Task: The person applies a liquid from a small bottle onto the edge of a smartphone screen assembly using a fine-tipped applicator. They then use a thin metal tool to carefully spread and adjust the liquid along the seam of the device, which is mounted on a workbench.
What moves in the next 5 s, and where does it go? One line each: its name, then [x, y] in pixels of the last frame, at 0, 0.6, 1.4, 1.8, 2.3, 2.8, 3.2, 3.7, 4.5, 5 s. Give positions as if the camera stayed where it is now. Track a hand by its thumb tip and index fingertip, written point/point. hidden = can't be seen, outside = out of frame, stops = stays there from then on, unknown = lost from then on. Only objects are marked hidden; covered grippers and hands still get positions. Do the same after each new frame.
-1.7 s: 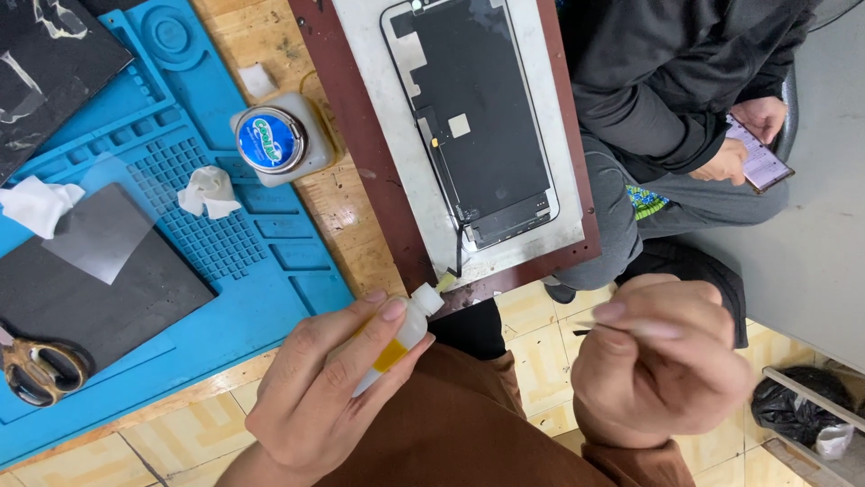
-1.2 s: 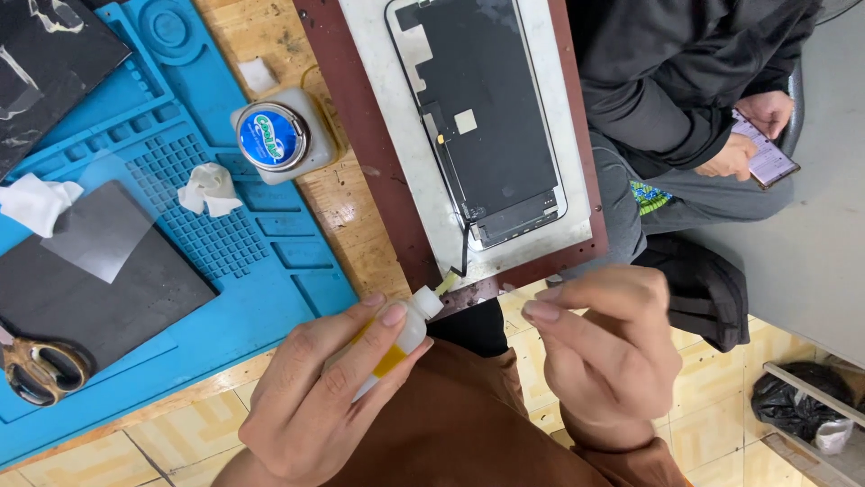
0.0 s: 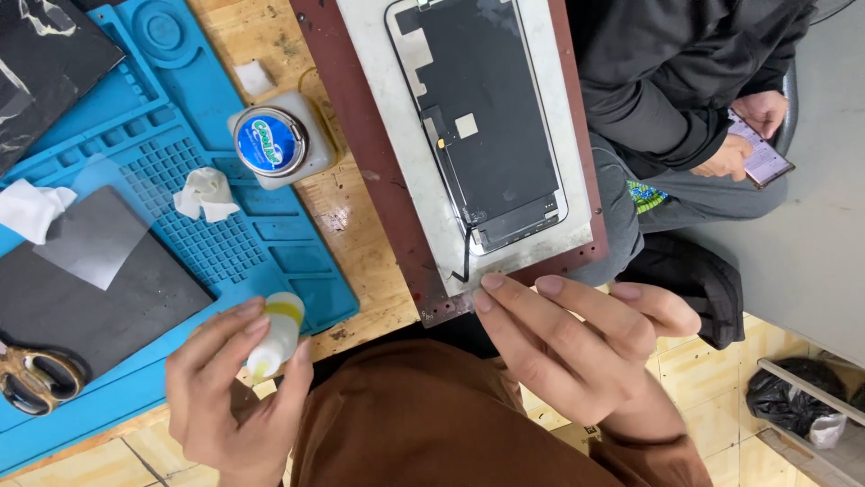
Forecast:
small needle-tip bottle with yellow label: [274, 338] [245, 310] [244, 308] [244, 310] [244, 311] [245, 310] [244, 311] [244, 312] stops
thin clear plastic strip: [457, 303] [500, 248] [491, 244] stops
left hand: [302, 332]/[261, 323] [273, 302]/[217, 295] [273, 295]/[224, 291] [272, 297]/[224, 293] [273, 298]/[224, 292] [273, 298]/[225, 295] [273, 299]/[222, 291] [281, 300]/[226, 287] stops
right hand: [519, 314]/[484, 315] [538, 275]/[521, 283] [531, 259]/[511, 274] [531, 261]/[510, 278] [534, 261]/[510, 277] [533, 256]/[506, 275] [527, 264]/[504, 270] [519, 260]/[500, 267] stops

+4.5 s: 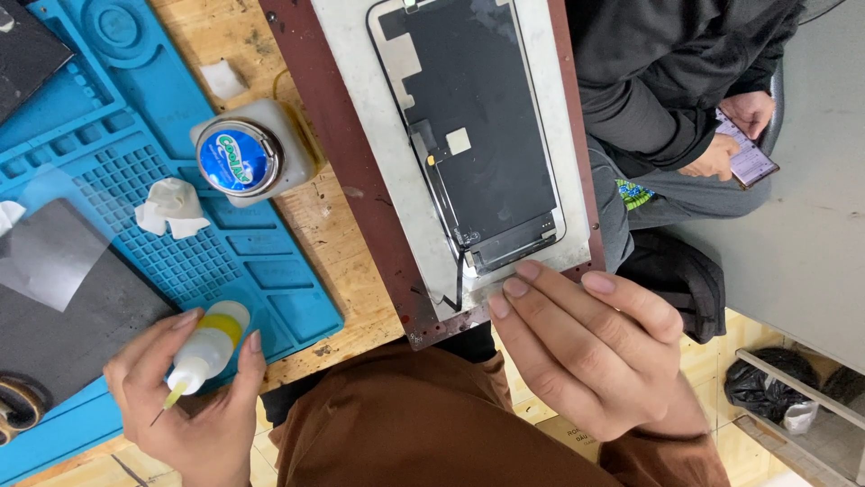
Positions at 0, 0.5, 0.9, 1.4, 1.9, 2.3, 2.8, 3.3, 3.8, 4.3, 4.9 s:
thin clear plastic strip: [482, 283] [483, 281] [482, 281] [469, 281] stops
right hand: [512, 304]/[495, 304] [516, 303]/[498, 303] [517, 298]/[498, 306] [513, 311]/[485, 297] [514, 325]/[483, 297] [507, 328]/[480, 299] [506, 331]/[476, 298] [504, 328]/[476, 298] [506, 321]/[483, 293] [509, 322]/[482, 294] [505, 316]/[480, 299]

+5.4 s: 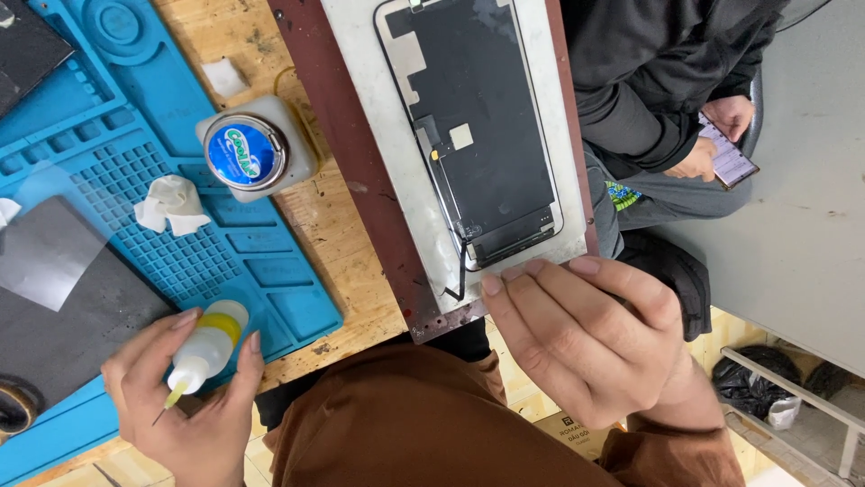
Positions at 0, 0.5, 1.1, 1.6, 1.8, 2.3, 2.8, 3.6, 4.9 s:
small needle-tip bottle with yellow label: [208, 348] [209, 347] [208, 347] [208, 346] [208, 347] [207, 348] [207, 349] [212, 365] [368, 392]
thin clear plastic strip: [473, 272] [474, 271] [469, 269] [474, 270] [475, 271] [475, 271] [477, 271] [484, 288] [467, 311]
left hand: [252, 328]/[187, 321] [253, 329]/[187, 321] [253, 328]/[187, 320] [253, 328]/[186, 321] [253, 329]/[186, 321] [251, 331]/[184, 323] [247, 331]/[185, 322] [246, 356]/[171, 331] [386, 393]/[362, 375]
right hand: [511, 297]/[486, 284] [515, 296]/[489, 282] [507, 292]/[486, 282] [510, 293]/[492, 281] [510, 294]/[492, 280] [516, 296]/[494, 279] [515, 294]/[494, 279] [526, 304]/[504, 293] [521, 334]/[491, 322]

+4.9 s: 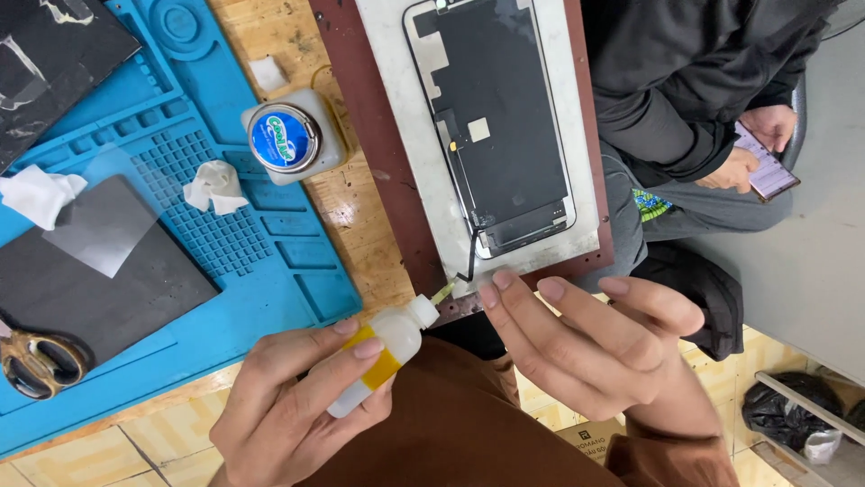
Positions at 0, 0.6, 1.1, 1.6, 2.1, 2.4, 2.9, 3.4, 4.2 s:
small needle-tip bottle with yellow label: [376, 358] [373, 362] [240, 344] [256, 311] stops
thin clear plastic strip: [469, 285] [462, 289] [580, 264] [564, 232] stops
left hand: [393, 363]/[371, 340] [389, 373]/[361, 345] [278, 328]/[207, 333] [288, 298]/[229, 311] stops
right hand: [517, 307]/[493, 299] [510, 325]/[479, 304] [613, 277]/[596, 292] [588, 236]/[575, 252] [581, 230]/[572, 249] [583, 231]/[569, 249] [587, 234]/[567, 250] [588, 235]/[566, 248] [592, 245]/[567, 247]

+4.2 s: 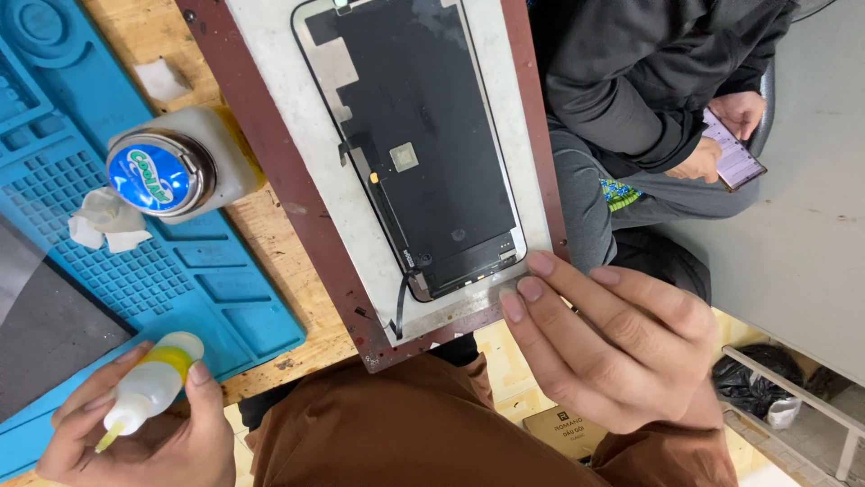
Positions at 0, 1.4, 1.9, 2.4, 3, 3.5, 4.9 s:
small needle-tip bottle with yellow label: [154, 381] [158, 383] [158, 385] [157, 388] [348, 443] [407, 413] [322, 425]
thin clear plastic strip: [499, 287] [496, 288] [485, 292] [486, 295] [491, 304] [495, 304] [496, 299]
left hand: [202, 356]/[110, 394] [205, 360]/[112, 396] [205, 360]/[113, 394] [207, 364]/[110, 396] [374, 478]/[331, 440] [423, 461]/[406, 399] [349, 456]/[302, 388]
right hand: [535, 306]/[509, 304] [530, 284]/[519, 302] [530, 292]/[513, 304] [526, 292]/[514, 301] [535, 300]/[521, 309] stops

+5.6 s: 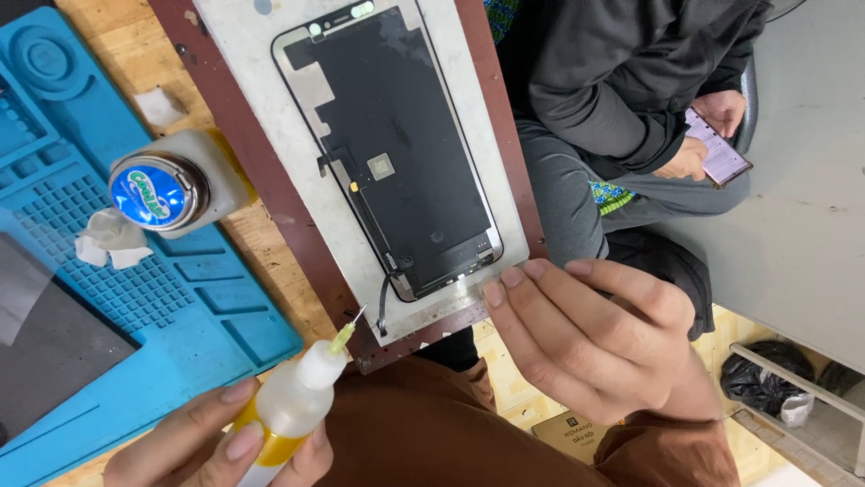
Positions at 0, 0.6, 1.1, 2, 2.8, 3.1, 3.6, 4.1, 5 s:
small needle-tip bottle with yellow label: [285, 415] [280, 409] [278, 409] [276, 408] [275, 408] [274, 408] [271, 409] stops
left hand: [316, 448]/[250, 397] [321, 426]/[240, 395] [311, 430]/[235, 385] [304, 441]/[240, 378] [313, 433]/[232, 383] [308, 443]/[239, 379] [287, 447]/[244, 383] [301, 440]/[243, 380] [302, 411]/[234, 386]
right hand: [506, 294]/[492, 293] [504, 291]/[493, 295] [505, 281]/[498, 290] [501, 277]/[497, 287] [502, 277]/[498, 288] [503, 275]/[500, 288] [506, 274]/[503, 287] [501, 276]/[501, 293] [498, 294]/[491, 301]

